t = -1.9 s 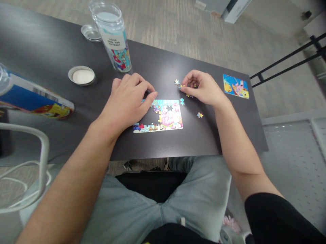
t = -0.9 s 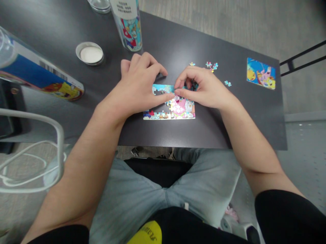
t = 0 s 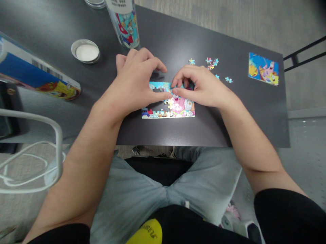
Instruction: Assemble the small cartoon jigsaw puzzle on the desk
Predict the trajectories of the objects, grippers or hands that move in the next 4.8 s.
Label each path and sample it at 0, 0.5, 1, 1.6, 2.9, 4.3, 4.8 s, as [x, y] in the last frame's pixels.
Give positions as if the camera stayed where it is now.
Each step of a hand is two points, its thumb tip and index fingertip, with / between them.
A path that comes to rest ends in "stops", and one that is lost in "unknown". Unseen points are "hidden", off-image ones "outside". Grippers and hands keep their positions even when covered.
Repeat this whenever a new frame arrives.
yellow patterned jigsaw piece: [211, 66] [211, 66] [211, 66] [211, 66] [162, 93] [166, 98] [163, 99]
left hand: [172, 95]/[170, 77] [173, 98]/[171, 79] [172, 98]/[172, 80] [171, 94]/[164, 80] [164, 69]/[162, 74] [175, 93]/[163, 78] [167, 89]/[162, 77]
right hand: [168, 96]/[175, 91] [169, 95]/[174, 91] [167, 97]/[174, 91] [212, 46]/[218, 50] [160, 96]/[164, 92] [165, 101]/[168, 96] [193, 53]/[199, 54]

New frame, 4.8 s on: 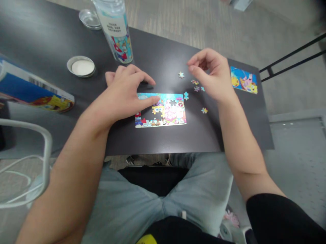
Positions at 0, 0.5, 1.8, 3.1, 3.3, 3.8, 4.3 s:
yellow cartoon-face jigsaw piece: [195, 82] [194, 80] [155, 111] [161, 112] stops
left hand: [160, 100]/[155, 89] [157, 91]/[150, 84] [159, 96]/[156, 85] [160, 99]/[155, 86] [164, 110]/[166, 88] [166, 114]/[165, 90] [172, 113]/[160, 90]
right hand: [182, 69]/[187, 69] [190, 82]/[195, 82] [157, 115]/[159, 113] [159, 106]/[162, 105] [167, 97]/[168, 97] [175, 86]/[177, 84] [203, 67]/[201, 65]

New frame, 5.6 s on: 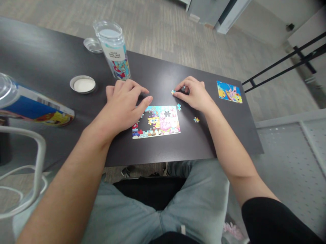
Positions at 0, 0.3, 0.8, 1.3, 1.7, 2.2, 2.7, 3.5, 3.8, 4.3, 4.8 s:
pale blue and yellow jigsaw piece: [173, 92] [173, 93] [151, 116] [147, 127] [149, 129] [148, 126] [152, 125] [153, 131] stops
left hand: [148, 98]/[149, 97] [148, 97]/[150, 97] [150, 95]/[152, 95] [148, 94]/[148, 94] [149, 95]/[147, 94] [150, 96]/[147, 93] [155, 128]/[153, 123] [154, 131]/[154, 131] stops
right hand: [174, 95]/[176, 93] [171, 98]/[172, 92] [151, 122]/[156, 112] [150, 129]/[155, 125] [150, 130]/[155, 128] [148, 126]/[158, 121] [151, 124]/[159, 117] [155, 124]/[158, 118] [154, 124]/[158, 119] [157, 130]/[156, 119] [151, 139]/[152, 120]

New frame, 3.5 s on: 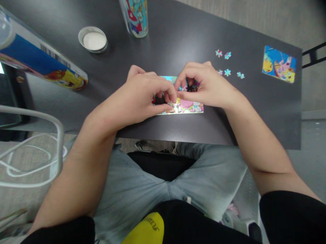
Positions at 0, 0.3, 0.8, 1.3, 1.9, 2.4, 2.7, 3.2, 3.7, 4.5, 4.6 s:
pale blue and yellow jigsaw piece: [172, 104] [172, 102] [171, 102] [170, 104] hidden hidden hidden [175, 93] hidden hidden hidden
white and teal jigsaw edge piece: hidden hidden hidden hidden hidden hidden hidden [170, 102] [169, 105] [167, 109] [167, 109]
left hand: [171, 106]/[171, 106] [170, 105]/[172, 105] [172, 107]/[169, 105] [171, 107]/[171, 106] [170, 109]/[164, 111] [171, 108]/[165, 111] [171, 107]/[164, 107] [187, 99]/[167, 93] [157, 86]/[158, 83] [162, 110]/[164, 94] [162, 109]/[164, 95]
right hand: [173, 98]/[177, 92] [172, 98]/[176, 93] [174, 105]/[174, 93] [166, 115]/[169, 94] [166, 113]/[170, 95] [167, 113]/[169, 95] [166, 113]/[169, 95] [163, 108]/[172, 103] [167, 111]/[173, 109] [167, 110]/[173, 107] [166, 112]/[168, 104]

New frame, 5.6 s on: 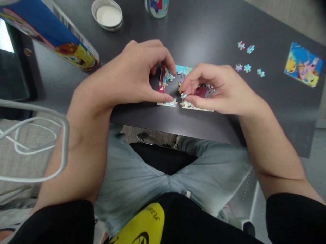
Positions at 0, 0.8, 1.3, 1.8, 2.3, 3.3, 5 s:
pale blue and yellow jigsaw piece: hidden hidden hidden hidden [169, 84] [179, 87] [173, 88]
white and teal jigsaw edge piece: [183, 96] [177, 102] stops
left hand: [173, 99]/[182, 81] [172, 97]/[181, 80] [173, 97]/[176, 80] [175, 90]/[176, 80] [178, 80]/[180, 74] [181, 85]/[175, 86] [178, 80]/[178, 65]
right hand: [186, 103]/[180, 97] [175, 106]/[179, 103] [175, 104]/[177, 101] [182, 95]/[185, 93] [183, 83]/[184, 81] [181, 87]/[180, 83] unknown

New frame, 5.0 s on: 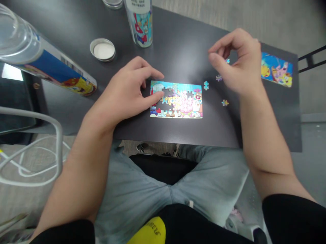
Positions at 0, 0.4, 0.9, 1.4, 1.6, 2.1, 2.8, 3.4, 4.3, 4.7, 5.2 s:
yellow and orange jigsaw piece: [225, 102] [225, 102] [224, 100] [223, 99] [195, 94] [169, 106] [169, 105] [172, 106] stops
lilac and blue jigsaw piece: [219, 78] [219, 78] [219, 78] [219, 78] [219, 78] [219, 78] [219, 78] [217, 77] [214, 77] [173, 85] [166, 94]
left hand: [167, 96]/[166, 82] [166, 95]/[160, 81] [169, 91]/[166, 81] [165, 89]/[162, 82] [165, 92]/[164, 83] [166, 99]/[167, 87] [167, 100]/[167, 87] [170, 103]/[168, 85] [165, 84]/[161, 77] [163, 83]/[165, 79] [163, 85]/[166, 80]

